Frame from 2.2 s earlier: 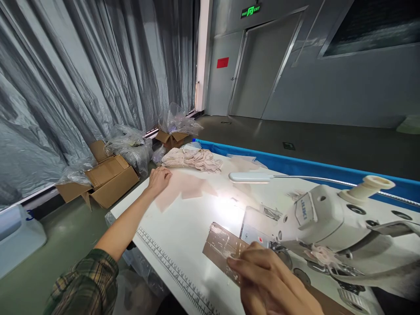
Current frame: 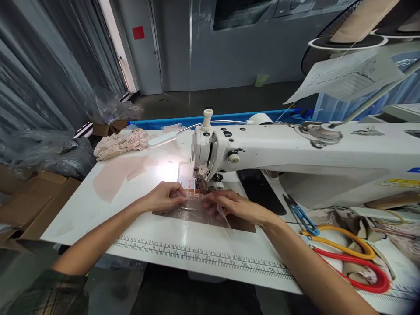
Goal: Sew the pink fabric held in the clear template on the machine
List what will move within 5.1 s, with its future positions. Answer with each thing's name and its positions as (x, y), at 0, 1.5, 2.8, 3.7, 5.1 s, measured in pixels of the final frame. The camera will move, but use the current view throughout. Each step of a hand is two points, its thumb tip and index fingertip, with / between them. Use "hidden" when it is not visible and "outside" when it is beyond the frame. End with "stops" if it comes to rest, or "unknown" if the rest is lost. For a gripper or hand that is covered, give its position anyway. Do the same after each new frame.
sheer pink fabric piece: (209, 214) (192, 209) (187, 200) stops
left hand: (187, 200)/(184, 201) (183, 192)/(176, 192) (181, 208)/(180, 186) (176, 197)/(173, 180) (191, 207)/(197, 189)
right hand: (206, 199)/(203, 205) (202, 218)/(203, 211) (197, 199)/(189, 194) (207, 204)/(196, 194) (206, 204)/(194, 197)

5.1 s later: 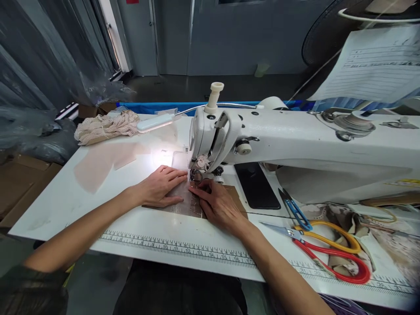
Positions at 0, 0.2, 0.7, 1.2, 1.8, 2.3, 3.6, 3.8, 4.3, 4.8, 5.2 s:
sheer pink fabric piece: (180, 192) (181, 192) (180, 198) (178, 200) (178, 199) (178, 200) (177, 200) (177, 201) (177, 199) (180, 196) (179, 190)
left hand: (184, 199)/(191, 181) (182, 198)/(188, 184) (175, 222)/(176, 224) (172, 221)/(176, 222) (174, 220)/(177, 223) (177, 221)/(181, 222) (175, 221)/(178, 224) (175, 221)/(177, 225) (176, 222)/(179, 225) (187, 198)/(188, 190) (188, 186)/(189, 177)
right hand: (200, 197)/(188, 188) (200, 195)/(189, 186) (202, 196)/(188, 187) (201, 197)/(188, 190) (201, 197)/(188, 189) (200, 198)/(187, 189) (200, 199)/(187, 192) (203, 197)/(188, 188) (201, 207)/(186, 206) (201, 208)/(186, 205) (200, 200)/(187, 191)

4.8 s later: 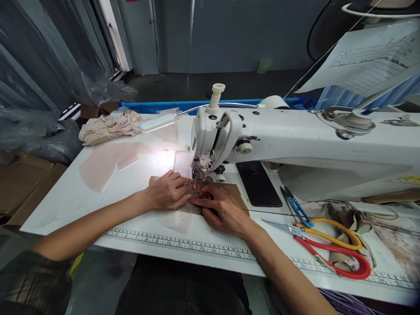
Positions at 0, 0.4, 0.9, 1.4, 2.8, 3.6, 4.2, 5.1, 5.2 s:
sheer pink fabric piece: (182, 194) (182, 189) (183, 185) (182, 183) (183, 181) (183, 169) (182, 163) (175, 149) (177, 166)
sheer pink fabric piece: (181, 192) (181, 187) (181, 184) (181, 181) (182, 179) (182, 168) (181, 161) (174, 149) (175, 166)
left hand: (189, 196)/(191, 189) (191, 185)/(191, 176) (189, 186)/(192, 175) (189, 188)/(193, 176) (188, 197)/(189, 189) (193, 182)/(190, 178) (190, 178)/(191, 169) (184, 148)/(183, 139) (183, 160)/(184, 154)
right hand: (203, 206)/(189, 204) (202, 198)/(189, 189) (202, 198)/(190, 189) (202, 197)/(190, 190) (203, 197)/(191, 187) (202, 193)/(193, 182) (208, 189)/(199, 182) stops

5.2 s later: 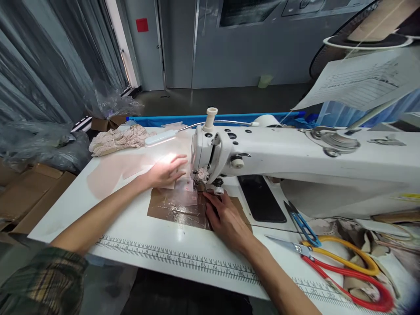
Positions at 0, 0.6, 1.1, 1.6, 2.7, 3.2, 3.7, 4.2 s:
sheer pink fabric piece: (178, 178) (186, 198) (188, 199) (188, 198) (187, 190) (187, 186) (185, 181) (186, 176)
sheer pink fabric piece: (177, 178) (185, 198) (187, 199) (187, 198) (186, 190) (186, 186) (184, 181) (185, 176)
left hand: (185, 172)/(186, 166) (184, 198)/(183, 202) (188, 205)/(190, 204) (189, 207)/(191, 208) (186, 213)/(190, 208) (185, 208)/(193, 201) (186, 205)/(193, 195) (189, 204)/(192, 189)
right hand: (209, 203)/(201, 192) (199, 208)/(193, 197) (199, 202)/(195, 201) (203, 203)/(193, 195) (203, 206)/(193, 197) (201, 203)/(193, 194) (200, 203)/(193, 193) (208, 197)/(201, 194)

